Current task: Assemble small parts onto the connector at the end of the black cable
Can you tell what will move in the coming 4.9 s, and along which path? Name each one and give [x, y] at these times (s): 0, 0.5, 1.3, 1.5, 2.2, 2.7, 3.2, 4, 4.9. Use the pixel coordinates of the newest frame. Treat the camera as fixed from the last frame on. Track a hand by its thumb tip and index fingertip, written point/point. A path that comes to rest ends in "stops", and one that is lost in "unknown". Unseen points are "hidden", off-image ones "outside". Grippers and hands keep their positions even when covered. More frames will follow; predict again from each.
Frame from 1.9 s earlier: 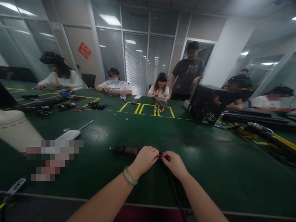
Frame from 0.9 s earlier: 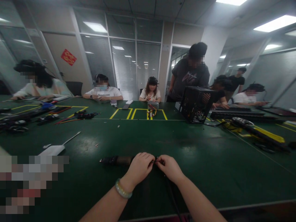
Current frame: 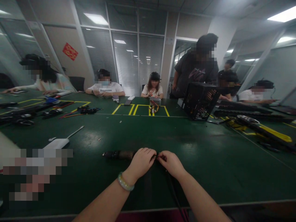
right hand: [159, 158]/[158, 159] [160, 159]/[158, 159] [160, 158]/[159, 160] [160, 158]/[159, 160] [160, 159]/[159, 160] [160, 158]/[158, 159] [159, 158]/[157, 158] [159, 157]/[158, 153] [160, 158]/[159, 159]

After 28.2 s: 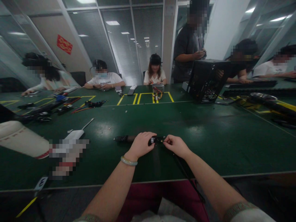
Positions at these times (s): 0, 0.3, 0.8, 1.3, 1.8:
left hand: [154, 143]/[157, 136] [156, 141]/[159, 136] [157, 141]/[159, 139] [159, 141]/[160, 140] [159, 142]/[160, 141]
right hand: [165, 144]/[166, 144] [162, 138]/[162, 138] [164, 143]/[164, 143] stops

